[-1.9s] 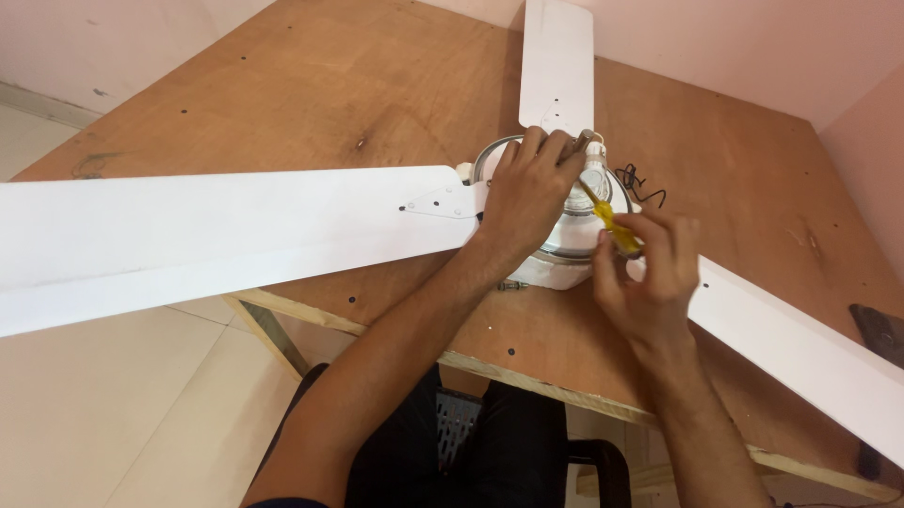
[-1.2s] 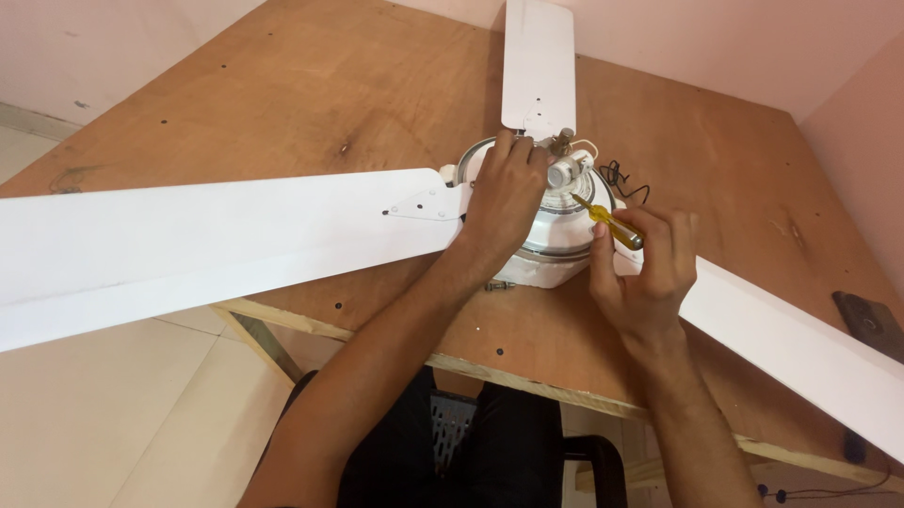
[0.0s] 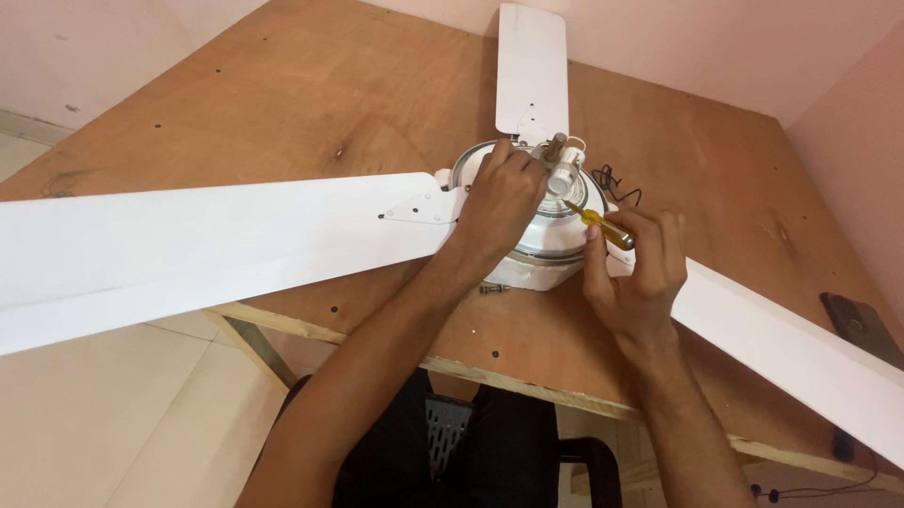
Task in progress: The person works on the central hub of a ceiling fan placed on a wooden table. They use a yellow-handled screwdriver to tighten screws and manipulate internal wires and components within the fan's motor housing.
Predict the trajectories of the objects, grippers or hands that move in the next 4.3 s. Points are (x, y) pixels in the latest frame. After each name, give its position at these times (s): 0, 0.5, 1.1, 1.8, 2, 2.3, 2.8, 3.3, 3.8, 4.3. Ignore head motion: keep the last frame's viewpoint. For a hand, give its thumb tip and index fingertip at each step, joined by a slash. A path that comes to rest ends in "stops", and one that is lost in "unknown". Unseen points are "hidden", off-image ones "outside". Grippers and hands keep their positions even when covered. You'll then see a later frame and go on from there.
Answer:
yellow-handled screwdriver: (597, 222) (605, 221) (608, 222) (622, 221) (623, 223) (622, 227) (616, 227) (626, 155) (626, 124) (630, 134)
white cylindrical capacitor: (564, 178) (564, 178) (564, 178) (563, 163) (558, 144) (563, 125) (514, 138) (514, 138) (514, 138) (531, 138)
capacitor mounting bracket: (548, 154) (544, 161) (544, 161) (544, 147) (537, 137) (533, 146) (524, 163) (524, 163) (515, 154) (527, 161)
left hand: (541, 178)/(540, 168) (511, 272)/(510, 257) (510, 308)/(505, 290) (572, 175)/(534, 98) (566, 146)/(519, 88) (557, 106)/(511, 80) (456, 204)/(427, 171) (398, 289)/(381, 269) (486, 196)/(498, 175) (510, 155)/(526, 128)
right hand: (596, 223)/(614, 217) (604, 224)/(623, 216) (606, 224)/(624, 217) (619, 222)/(642, 217) (619, 224)/(641, 220) (617, 226)/(638, 220) (611, 224)/(641, 221) (627, 138)/(655, 120) (628, 106)/(660, 85) (638, 121)/(664, 94)

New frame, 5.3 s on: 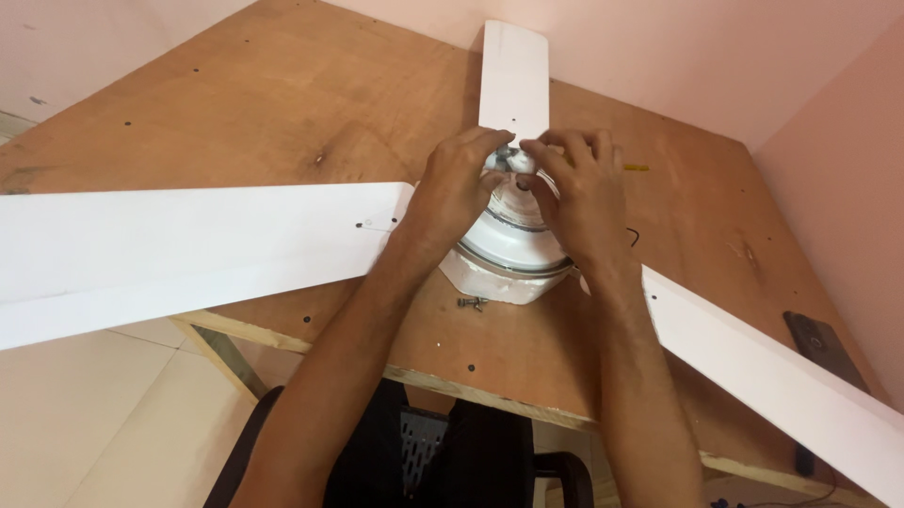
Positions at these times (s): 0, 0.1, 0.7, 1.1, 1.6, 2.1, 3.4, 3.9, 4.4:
yellow-handled screwdriver: (619, 167) (623, 164) (612, 176) (593, 184) (594, 181) hidden hidden hidden hidden
white cylindrical capacitor: (517, 158) (514, 162) (508, 152) (493, 156) (497, 154) (502, 165) (501, 151) (506, 141) (529, 139)
capacitor mounting bracket: (501, 159) (501, 161) (491, 161) (480, 159) (480, 161) (484, 170) hidden (509, 137) hidden
left hand: (505, 178)/(511, 136) (506, 178)/(512, 131) (510, 171)/(488, 115) (513, 162)/(490, 110) (512, 166)/(492, 150) (498, 183)/(497, 153) (504, 143)/(493, 125) (507, 142)/(506, 108) (508, 131)/(504, 106)
right hand: (523, 181)/(526, 147) (521, 181)/(526, 144) (500, 185)/(524, 131) (480, 199)/(506, 147) (488, 197)/(511, 150) (507, 182)/(518, 160) (531, 169)/(541, 157) (524, 173)/(539, 150) (513, 168)/(536, 137)

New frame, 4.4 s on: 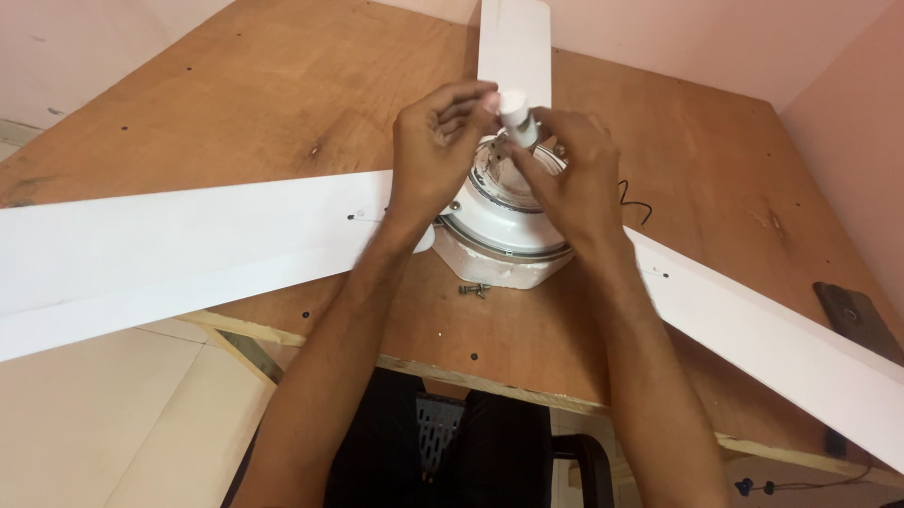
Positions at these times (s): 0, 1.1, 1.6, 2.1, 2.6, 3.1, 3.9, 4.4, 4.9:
yellow-handled screwdriver: hidden (611, 141) (601, 137) (567, 168) (595, 127) (581, 124) (477, 157) (482, 160) (445, 164)
white cylindrical capacitor: (517, 119) (574, 116) (568, 115) (535, 177) (518, 202) stops
capacitor mounting bracket: hidden (508, 132) (496, 126) (490, 132) (489, 149) (496, 164) stops
left hand: (495, 111)/(492, 84) (505, 148)/(502, 111) (491, 142)/(480, 107) (478, 150)/(466, 110) (490, 149)/(476, 138) (449, 185)/(434, 146) (423, 267)/(409, 239) (429, 272)/(415, 243) (425, 229)/(410, 193)
right hand: (505, 150)/(527, 115) (568, 118)/(583, 117) (560, 120)/(587, 93) (521, 182)/(547, 168) (594, 138)/(572, 110) (568, 109)/(603, 77) (476, 149)/(502, 110) (477, 153)/(501, 111) (436, 136)/(452, 110)

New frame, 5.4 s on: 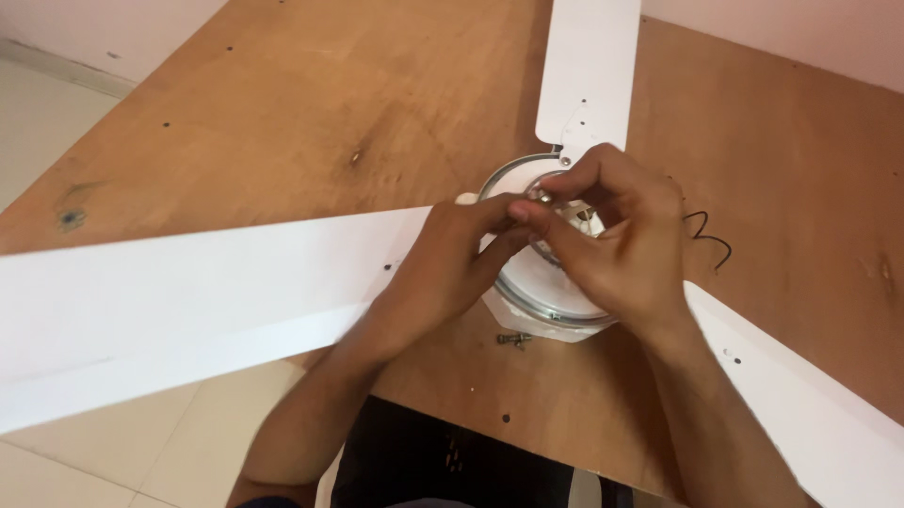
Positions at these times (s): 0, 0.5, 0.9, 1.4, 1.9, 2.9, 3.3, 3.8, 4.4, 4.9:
yellow-handled screwdriver: (534, 200) (539, 207) (542, 207) (532, 222) (522, 236) (527, 215) (529, 206) (529, 234) (534, 227) (539, 216)
left hand: (533, 236)/(543, 211) (530, 240)/(534, 225) (509, 250)/(489, 219) (470, 262)/(478, 221) (513, 253)/(504, 195) (460, 255)/(469, 202) (509, 254)/(514, 229) (531, 247)/(519, 213) (529, 240)/(525, 217) (526, 245)/(513, 218)
right hand: (527, 210)/(553, 201) (530, 214)/(549, 200) (521, 194)/(505, 212) (466, 201)/(498, 256) (527, 182)/(516, 205) (450, 200)/(478, 260) (492, 189)/(514, 200) (562, 244)/(530, 224) (544, 214)/(552, 208) (528, 233)/(540, 203)

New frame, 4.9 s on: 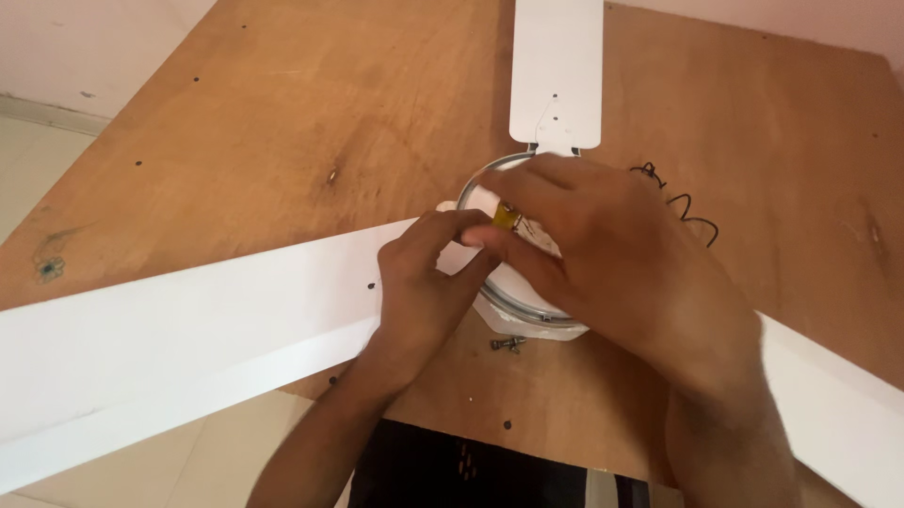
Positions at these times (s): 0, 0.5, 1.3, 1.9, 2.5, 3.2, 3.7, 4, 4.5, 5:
yellow-handled screwdriver: (503, 219) (507, 235) (499, 233) (510, 236) (491, 197) (491, 201) (487, 207) (477, 195) stops
left hand: (499, 247)/(483, 221) (510, 255)/(512, 218) (504, 251)/(498, 212) (516, 245)/(518, 222) (488, 200)/(482, 185) (490, 206)/(479, 191) (502, 207)/(483, 196) (491, 204)/(479, 180) (490, 213)/(487, 203) (492, 208)/(478, 215)
right hand: (486, 238)/(497, 207) (515, 218)/(516, 200) (529, 243)/(493, 235) (512, 242)/(498, 216) (475, 173)/(486, 166) (472, 176)/(492, 179) (480, 195)/(475, 182) (467, 181)/(488, 156) (470, 170)/(484, 160) (467, 171)/(483, 166)

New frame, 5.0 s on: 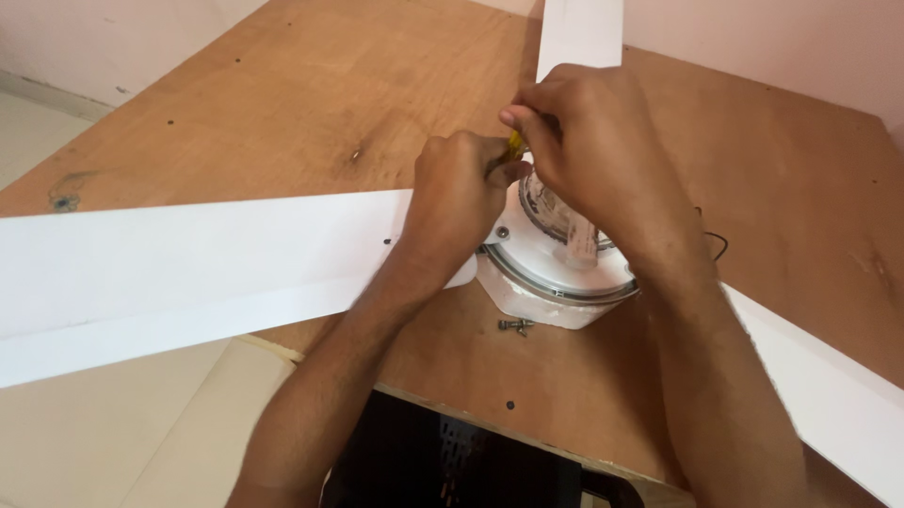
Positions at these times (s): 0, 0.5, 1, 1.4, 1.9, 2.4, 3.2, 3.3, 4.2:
yellow-handled screwdriver: (514, 144) (503, 166) (527, 131) (504, 160) (512, 159) (500, 157) (513, 153) (518, 151) (507, 143)
left hand: (524, 162)/(509, 170) (503, 164)/(516, 158) (524, 159)/(514, 153) (519, 160)/(508, 147) (521, 162)/(522, 152) (513, 155)/(519, 137) (523, 160)/(516, 134) (523, 163)/(520, 141) (514, 155)/(505, 129)
right hand: (509, 107)/(523, 110) (512, 10)/(526, 113) (480, 77)/(517, 118) (504, 92)/(548, 152) (515, 111)/(557, 150) (500, 96)/(548, 158) (507, 121)/(545, 142) (510, 117)/(546, 142) (478, 104)/(551, 139)

